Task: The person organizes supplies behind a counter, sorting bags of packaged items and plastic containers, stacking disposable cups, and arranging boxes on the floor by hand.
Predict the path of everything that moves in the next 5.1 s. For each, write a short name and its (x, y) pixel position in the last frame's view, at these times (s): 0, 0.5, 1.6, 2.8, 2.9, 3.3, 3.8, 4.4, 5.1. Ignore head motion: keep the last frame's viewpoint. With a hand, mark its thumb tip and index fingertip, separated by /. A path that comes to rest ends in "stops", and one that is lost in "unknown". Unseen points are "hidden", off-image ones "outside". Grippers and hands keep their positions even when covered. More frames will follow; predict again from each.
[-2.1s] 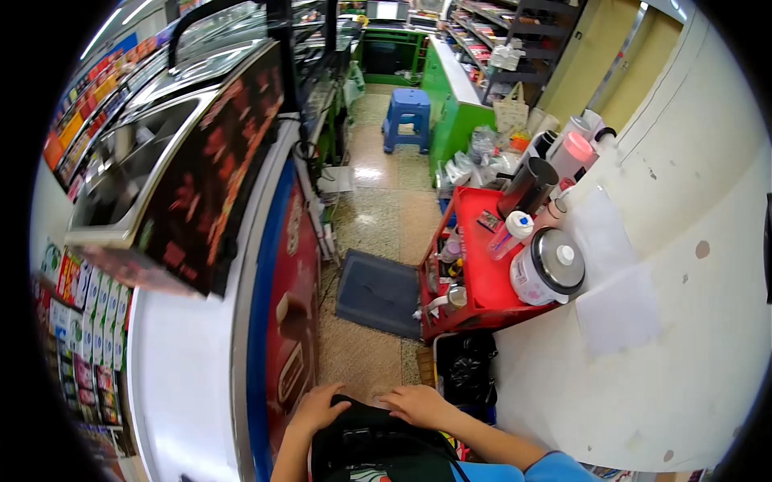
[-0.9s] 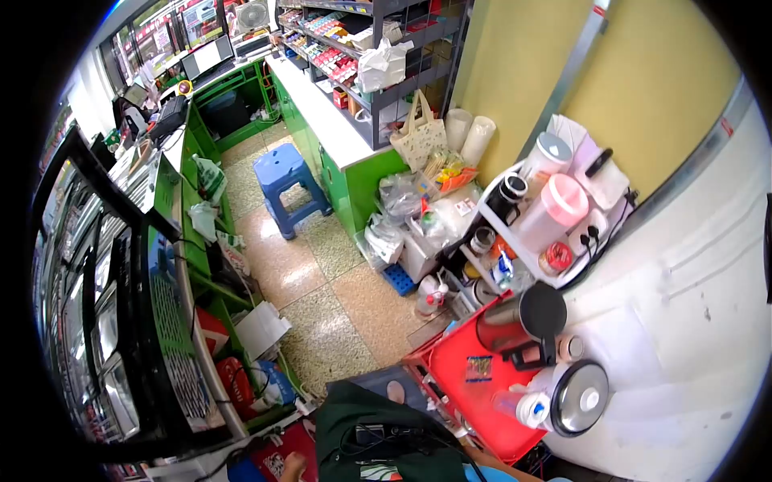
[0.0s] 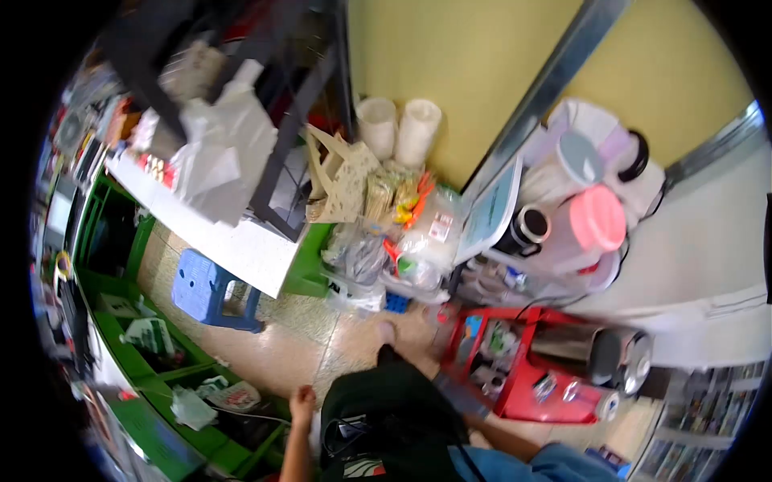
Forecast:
clear bag of white food with orange label: (434, 235) (434, 235) (434, 235) (430, 237) (429, 238) (430, 237) (430, 239) (428, 241) (415, 281)
left hand: (313, 391)/(311, 387) (272, 271)/(267, 268) (267, 255)/(261, 258) stops
right hand: (452, 424)/(455, 423) (418, 339)/(418, 338) (437, 267)/(432, 269) (435, 262)/(444, 274) (435, 263)/(442, 275) (435, 253)/(443, 261) (429, 257)/(435, 265) (427, 262)/(434, 268) (414, 304)/(422, 305)

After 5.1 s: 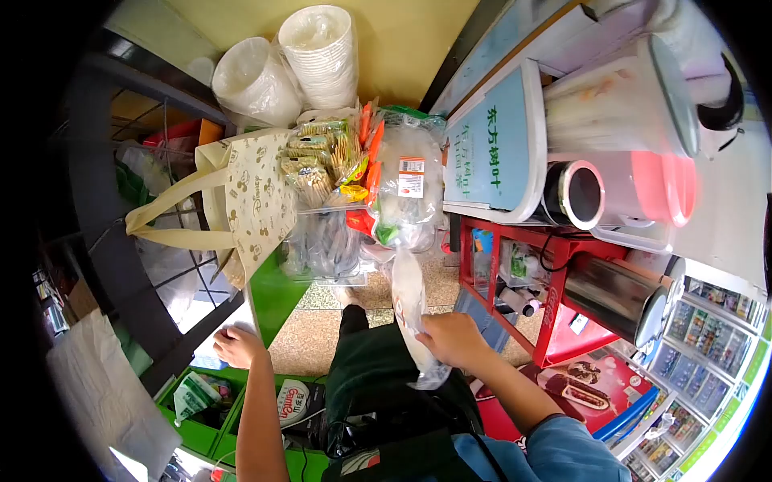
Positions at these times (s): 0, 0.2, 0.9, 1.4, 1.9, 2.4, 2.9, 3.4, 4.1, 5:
clear bag of white food with orange label: (411, 313) (407, 332) (367, 432) (358, 428) (355, 432) (352, 430) (353, 427) (355, 425) (359, 416) (361, 419)
left hand: (227, 331)/(224, 331) (228, 333)/(224, 334) (370, 431)/(395, 414) (360, 428)/(390, 411) (352, 427)/(383, 412) (346, 424)/(378, 409) (340, 420)/(375, 406) (336, 417)/(374, 401) (332, 409)/(374, 392) (326, 391)/(371, 375)
right hand: (420, 335)/(431, 330) (438, 369)/(439, 364) (245, 455)/(254, 454) (248, 445)/(252, 448) (282, 452)/(247, 451) (283, 450)/(247, 447) (285, 447)/(246, 444) (284, 447)/(248, 444) (288, 432)/(251, 429) (280, 458)/(246, 452)

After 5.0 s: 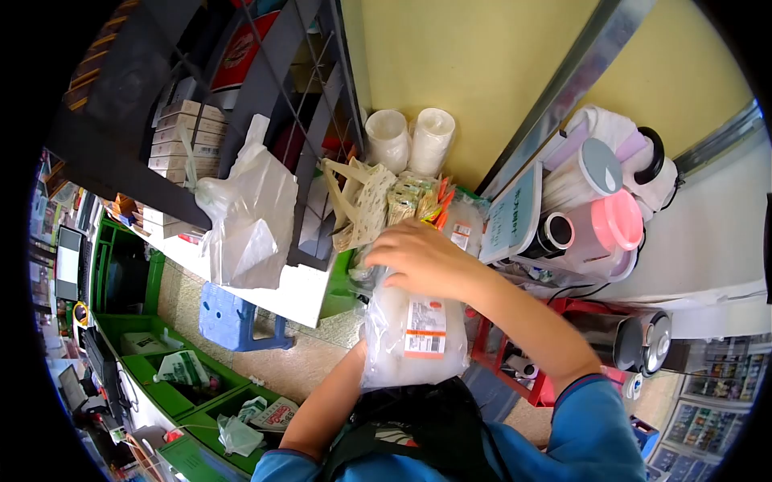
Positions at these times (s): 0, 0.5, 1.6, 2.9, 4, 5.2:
clear bag of white food with orange label: (415, 325) (431, 336) (450, 243) (464, 221) stops
left hand: (404, 292)/(432, 295) (415, 306)/(441, 313) (378, 311)/(381, 314) (372, 335)/(373, 337) (368, 338)/(369, 338) (376, 258)/(370, 249)
right hand: (389, 280)/(375, 264) (463, 301)/(449, 308) (465, 240)/(473, 243) (435, 301)/(435, 301) (377, 267)/(397, 257) (431, 232)/(443, 226)

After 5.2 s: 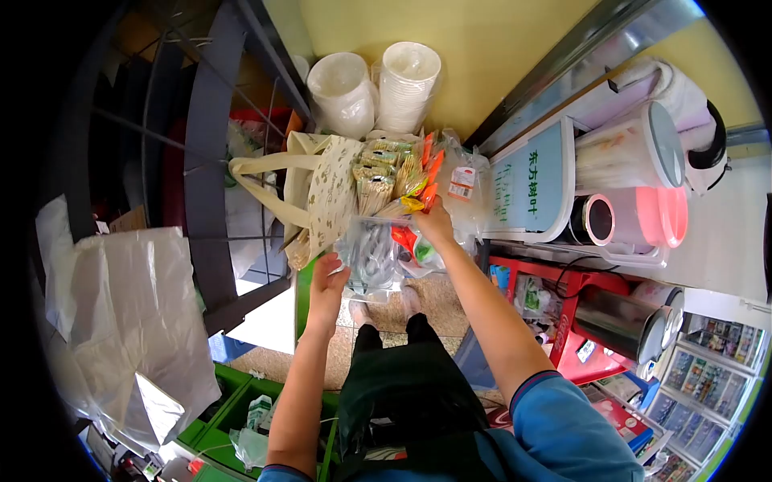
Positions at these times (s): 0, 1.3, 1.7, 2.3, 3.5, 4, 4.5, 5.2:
clear box of skewer packs and orange packets: (393, 177) (394, 197) (393, 211) (389, 213) (469, 296) (468, 307) (470, 300) (460, 309)
cream patterned tote bag: (322, 195) (322, 195) (322, 195) (318, 198) (322, 191) (347, 195) (319, 192) (315, 190)
left hand: (348, 271)/(338, 257) (357, 324)/(357, 320) (349, 274)/(342, 256) (305, 218)/(269, 217) (235, 162)/(234, 151) (249, 171)/(270, 186) (223, 185)/(252, 192) (228, 169)/(250, 175)
right hand: (417, 210)/(432, 199) (419, 239)/(413, 237) (419, 256)/(414, 250) (409, 257)/(407, 251) (494, 337)/(491, 328) (494, 345)/(487, 342) (495, 342)/(491, 335) (493, 342)/(488, 336)

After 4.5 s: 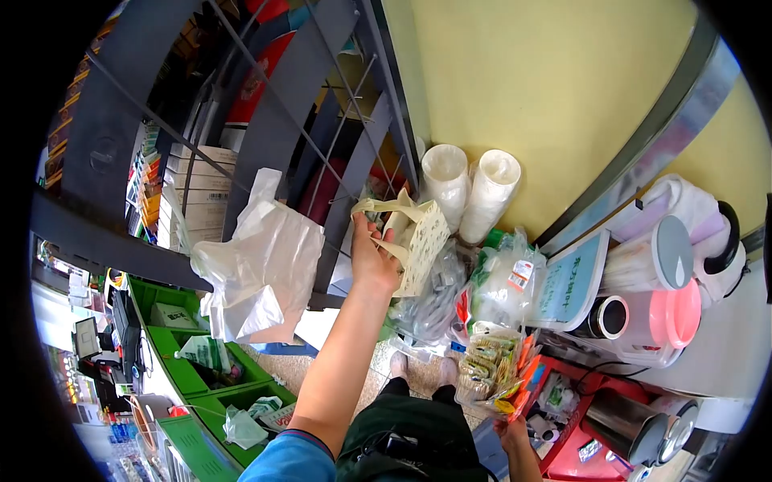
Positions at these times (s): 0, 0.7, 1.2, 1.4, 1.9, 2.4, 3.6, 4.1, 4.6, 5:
clear box of skewer packs and orange packets: (497, 370) (486, 374) (485, 377) (483, 377) (480, 375) (478, 382) (427, 416) (250, 365) (220, 258) (219, 258)
left hand: (355, 215)/(371, 228) (362, 207)/(373, 217) (362, 215)/(371, 224) (364, 215)/(371, 224) (354, 215)/(362, 215) (364, 238)/(374, 238) (382, 397)/(392, 387) (213, 367)/(224, 355) (186, 276)/(190, 272) (184, 274)/(195, 271)
right hand: (506, 411)/(505, 405) (504, 409)/(502, 405) (504, 412)/(499, 410) (503, 412)/(498, 410) (502, 413)/(498, 408) (503, 417)/(505, 406) (466, 447)/(469, 439) (274, 377)/(284, 380) (247, 254)/(247, 264) (245, 264)/(252, 263)

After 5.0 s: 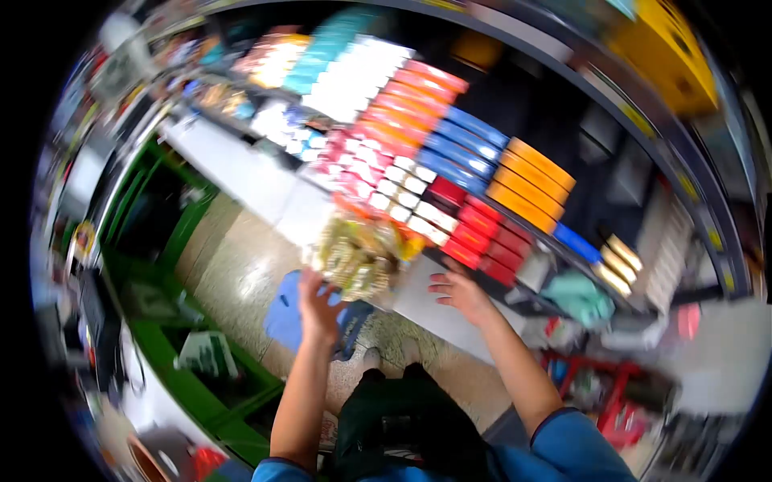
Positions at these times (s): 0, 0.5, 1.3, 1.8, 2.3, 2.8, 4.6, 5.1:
clear bag of white food with orange label: (582, 295) (582, 295) (582, 295) (584, 295) (577, 297) (576, 317) (506, 398) (397, 428)
clear bag of white food with orange label: hidden hidden hidden hidden hidden (602, 288) hidden (492, 372)
left hand: (313, 277)/(311, 269) (402, 365)/(401, 361) (594, 313)/(588, 305) (598, 282)/(588, 264) (586, 287)/(582, 277) (591, 312)/(588, 312) (497, 436)/(492, 434) (405, 459)/(400, 460)
right hand: (452, 271)/(441, 268) (469, 448)/(468, 444) (560, 369)/(557, 368) (562, 349)/(565, 353) (591, 315)/(579, 325) (585, 333)/(583, 333) (561, 418)/(561, 409) (525, 365)/(517, 359)

